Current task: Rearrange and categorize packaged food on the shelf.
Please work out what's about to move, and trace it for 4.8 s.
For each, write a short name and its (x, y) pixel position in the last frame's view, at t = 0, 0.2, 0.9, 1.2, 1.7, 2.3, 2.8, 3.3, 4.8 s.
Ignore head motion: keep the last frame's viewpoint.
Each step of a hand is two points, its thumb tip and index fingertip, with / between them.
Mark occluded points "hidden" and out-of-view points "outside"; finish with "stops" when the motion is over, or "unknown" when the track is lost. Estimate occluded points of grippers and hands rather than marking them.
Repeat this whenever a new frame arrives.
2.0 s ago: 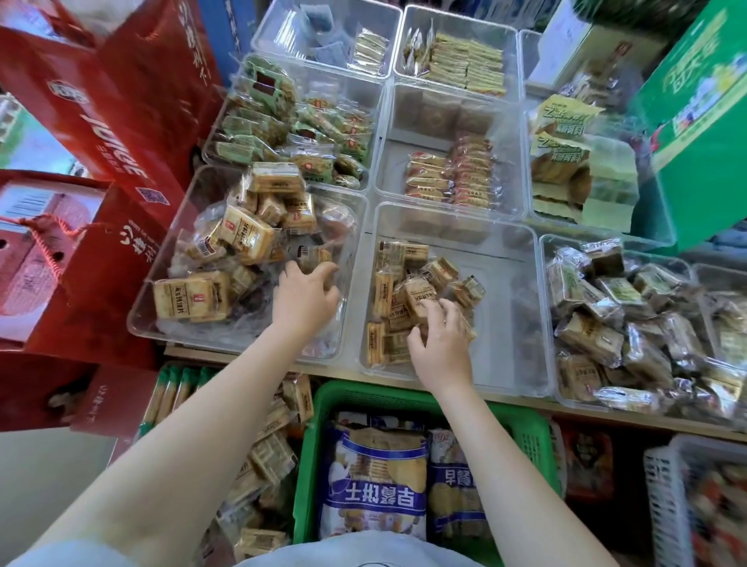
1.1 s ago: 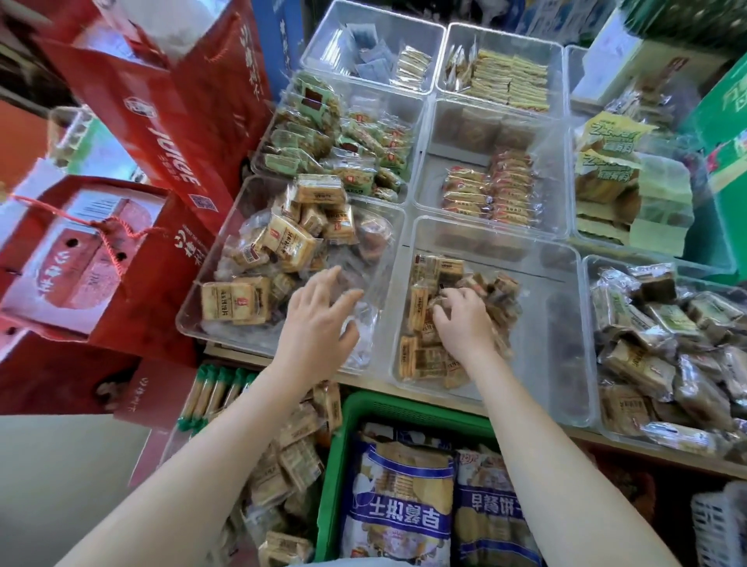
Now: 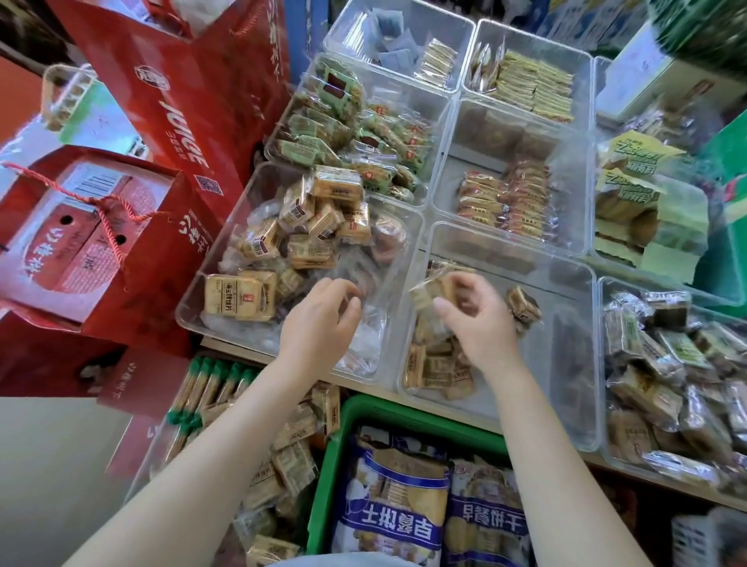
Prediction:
tan wrapped biscuit packet: (434, 292) (453, 276) (449, 288) (449, 288) hidden hidden hidden hidden hidden
tan wrapped biscuit packet: (256, 296) (256, 296) (256, 289) (315, 317) (457, 292) (456, 285) (456, 285) hidden hidden
tan wrapped biscuit packet: (222, 293) (222, 293) (222, 293) (222, 293) (222, 293) (290, 285) (511, 311) (505, 309) hidden
tan wrapped biscuit packet: (310, 251) (310, 251) (310, 251) (310, 251) (310, 251) (310, 251) (310, 251) (300, 239) (451, 268)
left hand: (354, 296)/(354, 292) (344, 307)/(343, 299) (269, 325)/(261, 275) (326, 340)/(312, 274) (344, 345)/(341, 318) (302, 301)/(272, 255) (383, 350)/(384, 303) (318, 275)/(315, 236) (338, 267)/(342, 242)
right hand: (435, 298)/(443, 276) (460, 298)/(459, 270) (410, 327)/(409, 302) (389, 328)/(387, 308) (458, 309)/(475, 271) (413, 337)/(402, 332) (504, 320)/(525, 293) (435, 299)/(435, 281) (448, 268)/(445, 255)

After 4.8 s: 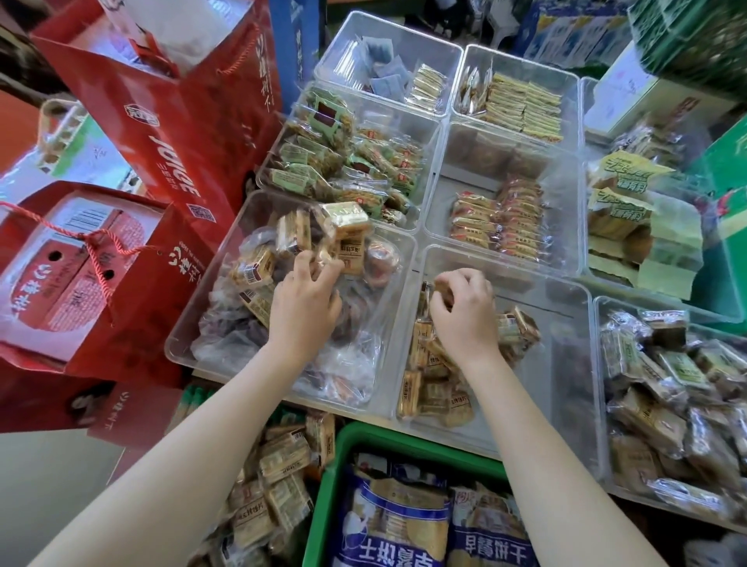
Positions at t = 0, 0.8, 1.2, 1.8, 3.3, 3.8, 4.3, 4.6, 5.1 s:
tan wrapped biscuit packet: (323, 260) (498, 301) hidden hidden hidden hidden hidden hidden hidden
tan wrapped biscuit packet: (349, 253) (352, 270) (453, 327) hidden hidden hidden hidden hidden hidden
tan wrapped biscuit packet: (343, 219) (343, 219) (364, 224) (428, 354) hidden hidden hidden hidden hidden
tan wrapped biscuit packet: (259, 303) (259, 303) (259, 303) (259, 303) (259, 303) (266, 293) (391, 374) (516, 361) (511, 372)
left hand: (330, 295)/(333, 270) (348, 296)/(347, 280) (393, 255)/(365, 223) (406, 376)/(413, 314) (373, 377)/(364, 356) (287, 335)/(292, 299) (387, 389)/(385, 344) (419, 409)/(403, 343) (330, 354)/(328, 327)
right hand: (441, 294)/(438, 280) (491, 315)/(498, 302) (457, 321)/(461, 303) (427, 375)/(432, 326) (450, 390)/(448, 380) (377, 332)/(370, 335) (391, 390)/(389, 355) (520, 385)/(534, 362) (421, 344)/(424, 327)

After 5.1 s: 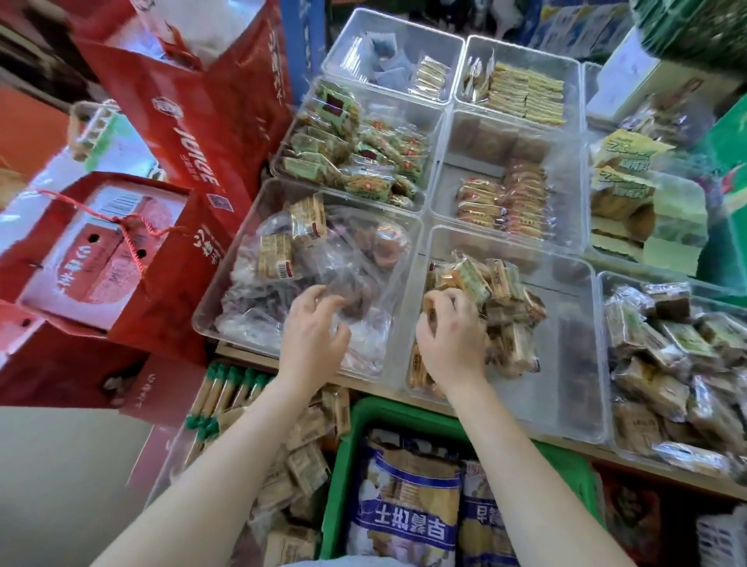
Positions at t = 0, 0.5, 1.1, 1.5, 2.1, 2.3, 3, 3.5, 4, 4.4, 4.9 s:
tan wrapped biscuit packet: (274, 256) (278, 260) (446, 325) (500, 385) (498, 389) (498, 389) (498, 389) hidden hidden hidden hidden
tan wrapped biscuit packet: (308, 217) (308, 217) (308, 217) (308, 217) (308, 217) (308, 231) (294, 258) (529, 355) (543, 359) (533, 380) (533, 380)
left hand: (342, 326)/(339, 301) (301, 297)/(296, 280) (423, 341)/(426, 297) (432, 354)/(423, 308) (316, 284)/(321, 244) (319, 270)/(334, 226) (317, 283)/(309, 245) (443, 348)/(430, 302) (438, 353)/(431, 312) (443, 360)/(432, 318) (262, 475)/(247, 413)
right hand: (427, 315)/(430, 299) (374, 310)/(384, 289) (448, 340)/(466, 319) (501, 393)/(499, 382) (377, 295)/(398, 265) (378, 299)/(396, 267) (371, 310)/(393, 272) (504, 363)/(539, 344) (540, 373)/(549, 352) (528, 417)/(523, 404) (353, 493)/(346, 490)

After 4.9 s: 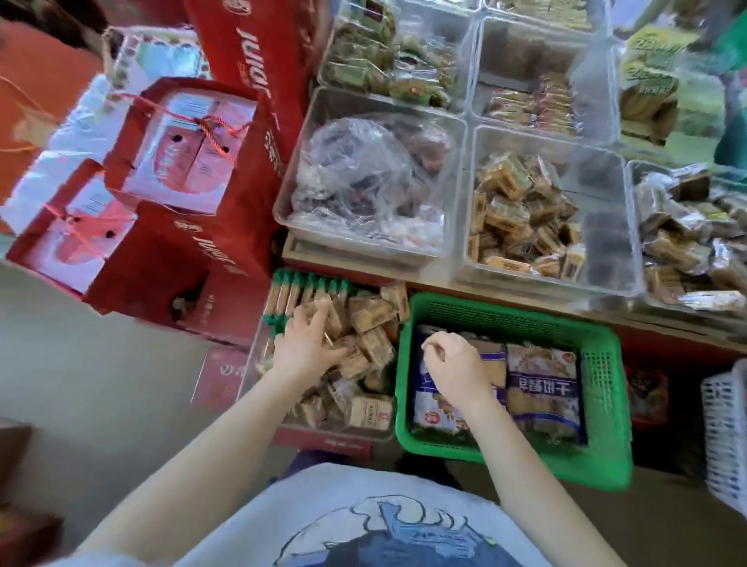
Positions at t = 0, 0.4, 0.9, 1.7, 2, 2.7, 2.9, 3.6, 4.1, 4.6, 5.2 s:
tan wrapped biscuit packet: (330, 316) (322, 318) (490, 237) (496, 244) stops
tan wrapped biscuit packet: (371, 312) (371, 312) (372, 312) (373, 313) (383, 306) (525, 236) (533, 230) (535, 236) (535, 236) hidden hidden
tan wrapped biscuit packet: (397, 300) (397, 300) (397, 300) (397, 300) (397, 300) (397, 300) (397, 300) (395, 309) (469, 268) (532, 226) (547, 243)
left hand: (345, 347)/(323, 301) (325, 356)/(321, 295) (403, 279)/(388, 225) (372, 330)/(363, 298) (372, 314)/(369, 302) (391, 280)/(389, 233) (378, 300)/(373, 282) (386, 329)/(394, 299) (469, 291)/(475, 240) (482, 261)/(468, 216) (401, 297)/(400, 286)
right hand: (430, 346)/(422, 347) (400, 346)/(393, 348) (494, 249)/(503, 230) (430, 337)/(422, 338) (431, 325)/(428, 302) (509, 250)/(542, 230) (499, 254)/(505, 238) (451, 321)/(445, 319) (478, 263)/(474, 247) (523, 239)/(548, 200) (460, 293)/(449, 293)

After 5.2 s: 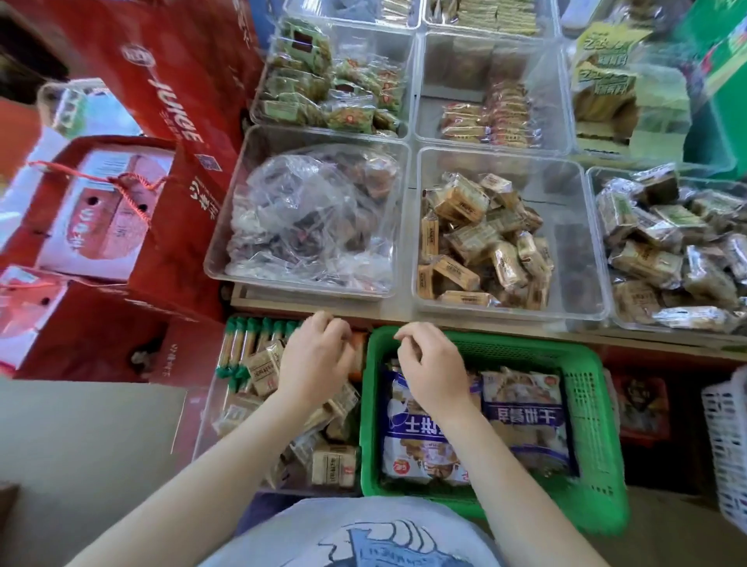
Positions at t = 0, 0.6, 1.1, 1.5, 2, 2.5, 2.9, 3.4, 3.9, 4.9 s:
tan wrapped biscuit packet: hidden (347, 381) (445, 262) (443, 269) (443, 269) (443, 269) (443, 269) (443, 269) (443, 269) hidden
tan wrapped biscuit packet: hidden hidden hidden (326, 390) (328, 396) (451, 255) (461, 239) (454, 241) (454, 241) hidden
tan wrapped biscuit packet: (265, 368) (265, 368) (265, 368) (265, 368) (265, 368) (265, 368) (265, 368) (277, 360) (279, 348) (442, 223)
left hand: (348, 345)/(346, 332) (343, 390)/(348, 351) (360, 326)/(354, 277) (328, 390)/(319, 363) (316, 406)/(323, 392) (370, 302)/(360, 266) (340, 312)/(341, 307) (291, 381)/(265, 335) (297, 359)/(297, 347) (358, 302)/(358, 291)
right hand: (407, 337)/(398, 337) (381, 387)/(382, 359) (445, 281)/(468, 257) (424, 320)/(419, 314) (370, 374)/(365, 369) (452, 272)/(463, 249) (453, 270)/(453, 250) (361, 376)/(347, 375) (348, 378)/(336, 381) (434, 254)/(436, 221)

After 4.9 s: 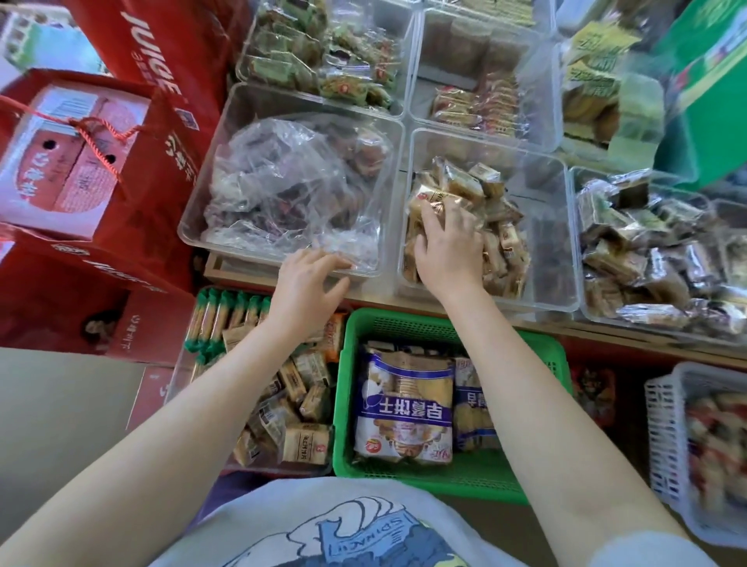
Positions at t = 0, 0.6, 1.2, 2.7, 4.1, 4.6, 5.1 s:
tan wrapped biscuit packet: (434, 205) (471, 190) hidden hidden hidden hidden hidden
tan wrapped biscuit packet: hidden (238, 338) (247, 332) (421, 238) (419, 249) stops
tan wrapped biscuit packet: (302, 328) (302, 328) (302, 328) hidden (382, 298) (444, 214) (436, 208)
left hand: (344, 278)/(345, 268) (339, 282)/(347, 265) (263, 325)/(261, 314) (348, 301)/(339, 245) (376, 320)/(371, 272) (368, 280)/(356, 244) (302, 330)/(300, 325)
right hand: (423, 235)/(427, 203) (418, 241)/(445, 190) (348, 301)/(340, 301) (424, 249)/(435, 243) (401, 294)/(393, 297) (456, 222)/(450, 209) (406, 276)/(395, 273)

